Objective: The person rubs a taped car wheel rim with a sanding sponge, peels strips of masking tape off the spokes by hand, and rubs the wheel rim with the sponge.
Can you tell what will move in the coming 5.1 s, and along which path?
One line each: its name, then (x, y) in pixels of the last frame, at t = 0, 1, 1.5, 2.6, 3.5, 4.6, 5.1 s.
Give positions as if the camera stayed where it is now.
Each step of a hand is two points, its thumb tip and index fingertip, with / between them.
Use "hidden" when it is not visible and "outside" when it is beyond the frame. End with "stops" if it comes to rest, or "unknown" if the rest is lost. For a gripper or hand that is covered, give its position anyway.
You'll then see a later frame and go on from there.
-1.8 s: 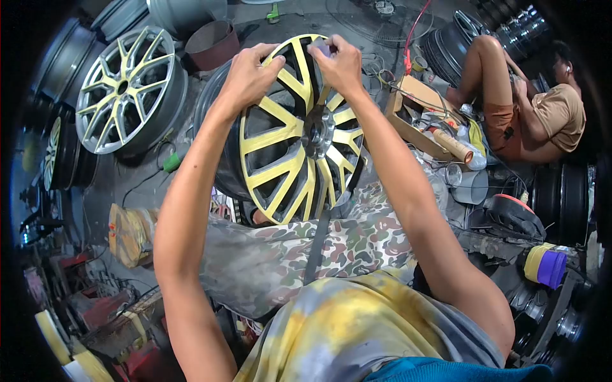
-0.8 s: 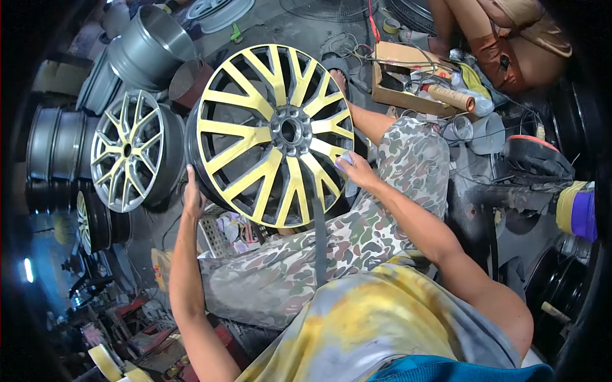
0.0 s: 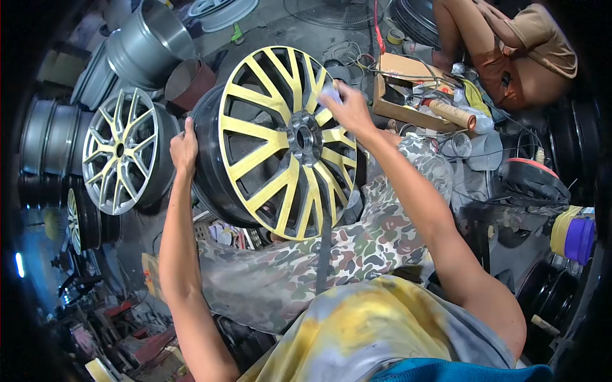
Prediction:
purple sanding sponge: (330, 95) (317, 58) (321, 61) (319, 73) (303, 77) (309, 99) (311, 109)
right hand: (320, 94)/(331, 93) (304, 58)/(317, 61) (305, 59)/(319, 59) (309, 78)/(319, 69) (293, 75)/(304, 77) (299, 95)/(314, 96) (301, 107)/(313, 108)

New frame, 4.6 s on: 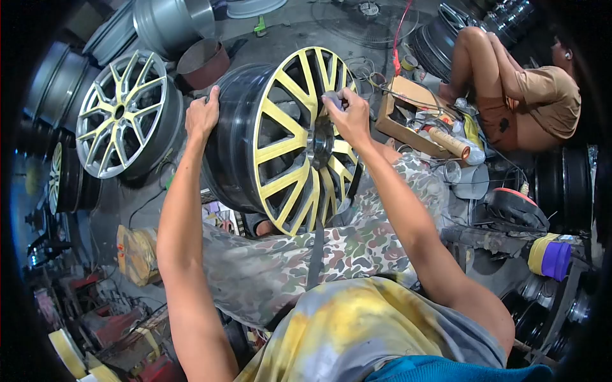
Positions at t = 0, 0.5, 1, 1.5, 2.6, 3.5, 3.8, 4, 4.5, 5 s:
purple sanding sponge: (332, 100) (330, 110) (327, 69) (374, 167) (278, 74) (289, 75) (289, 69) (289, 59) (296, 63) (298, 75)
right hand: (324, 94)/(336, 99) (322, 106)/(332, 109) (319, 71)/(334, 72) (372, 162)/(375, 165) (269, 72)/(279, 69) (274, 71)/(288, 73) (276, 70)/(288, 69) (278, 62)/(290, 62) (281, 66)/(294, 64) (289, 82)/(303, 74)

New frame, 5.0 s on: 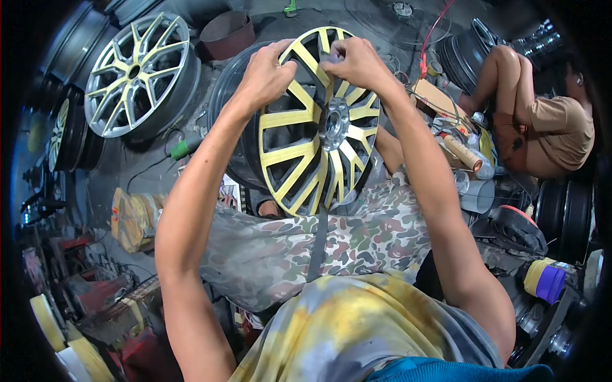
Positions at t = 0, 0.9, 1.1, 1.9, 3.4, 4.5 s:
black wheel rim with yellow-taped spokes: (312, 122) (313, 121) (309, 121) (310, 110) (316, 146) (332, 134)
purple sanding sponge: (336, 57) (333, 38) (357, 91) (380, 172) (369, 172) (361, 91)
left hand: (289, 59)/(295, 40) (292, 57)/(298, 38) (286, 59)/(288, 40) (271, 23)/(267, 23) (276, 182)/(253, 144) (291, 80)/(295, 57)
right hand: (325, 62)/(341, 58) (321, 37)/(335, 39) (347, 86)/(362, 90) (375, 168)/(376, 165) (371, 168)/(369, 170) (368, 100)/(360, 81)

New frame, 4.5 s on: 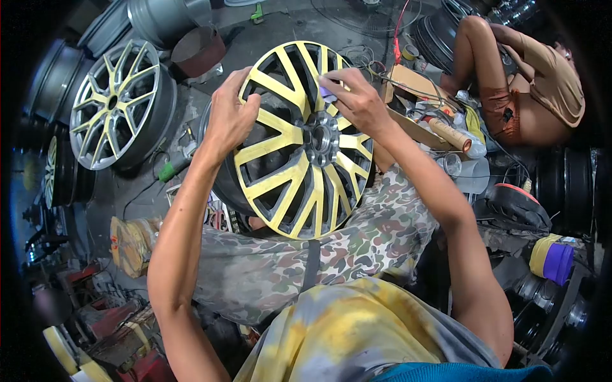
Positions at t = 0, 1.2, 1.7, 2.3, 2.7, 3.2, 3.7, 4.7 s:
purple sanding sponge: (327, 90) (316, 78) (310, 62) (344, 78) (327, 74) (344, 69) (312, 73) (310, 69)
left hand: (252, 92)/(253, 67) (257, 89)/(254, 65) (260, 87)/(257, 62) (257, 86)/(254, 62) (264, 84)/(260, 61) (264, 85)/(261, 63) (265, 88)/(265, 67) (270, 87)/(267, 64)
right hand: (337, 98)/(324, 80) (325, 79)/(314, 71) (318, 70)/(307, 56) (337, 81)/(337, 71) (310, 66)/(325, 65) (337, 68)/(339, 60) (297, 69)/(306, 69) (293, 61)/(308, 63)

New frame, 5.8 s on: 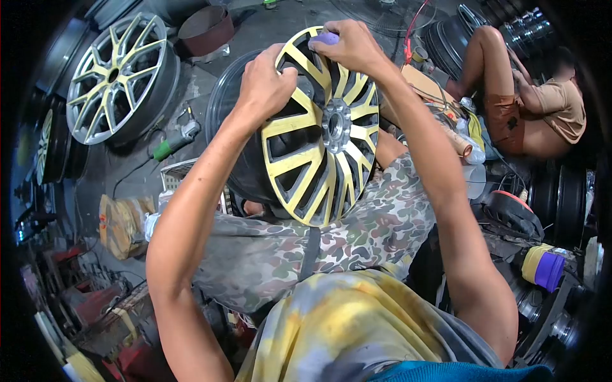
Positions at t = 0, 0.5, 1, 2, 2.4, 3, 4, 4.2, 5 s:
black wheel rim with yellow-taped spokes: (313, 126) (311, 125) (313, 124) (308, 122) (299, 124) (309, 116) (300, 118) (306, 121) (318, 132)
purple sanding sponge: (325, 39) (345, 65) (305, 60) (356, 136) (360, 162) (364, 168) (355, 178) (364, 161) (359, 60)
left hand: (290, 64)/(289, 45) (285, 47)/(285, 46) (261, 32)/(279, 45) (224, 41)/(269, 42) (251, 47)/(253, 53) (212, 94)/(212, 105) (244, 71)/(238, 55) (249, 69)/(249, 47) (286, 71)/(288, 50)
right hand: (315, 46)/(327, 38) (330, 64)/(342, 58) (290, 53)/(302, 51) (349, 127)/(355, 131) (347, 153)/(351, 158) (357, 161)/(366, 161) (349, 171)/(340, 178) (361, 153)/(349, 154) (361, 65)/(360, 53)

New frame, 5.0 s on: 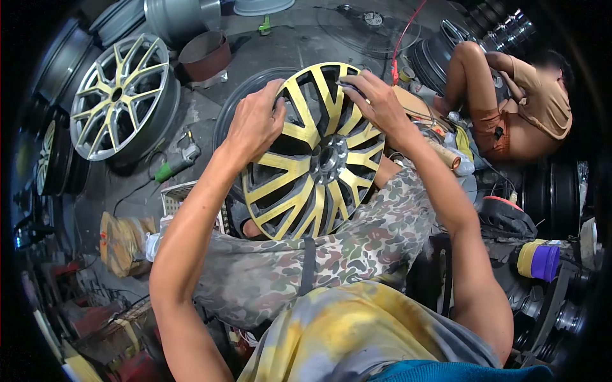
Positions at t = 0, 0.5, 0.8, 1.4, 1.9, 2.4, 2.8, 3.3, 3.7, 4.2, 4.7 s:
purple sanding sponge: (346, 85) (348, 78) (347, 75) (344, 99) (345, 86) (345, 76) (342, 94) (324, 97) (318, 76) (331, 128) (325, 108)
right hand: (348, 89)/(347, 79) (357, 84)/(349, 76) (363, 84)/(350, 74) (353, 107)/(342, 97) (358, 93)/(343, 85) (357, 83)/(346, 74) (354, 99)/(344, 89) (340, 104)/(325, 91) (336, 80)/(329, 75) (347, 131)/(326, 123) (340, 113)/(335, 109)

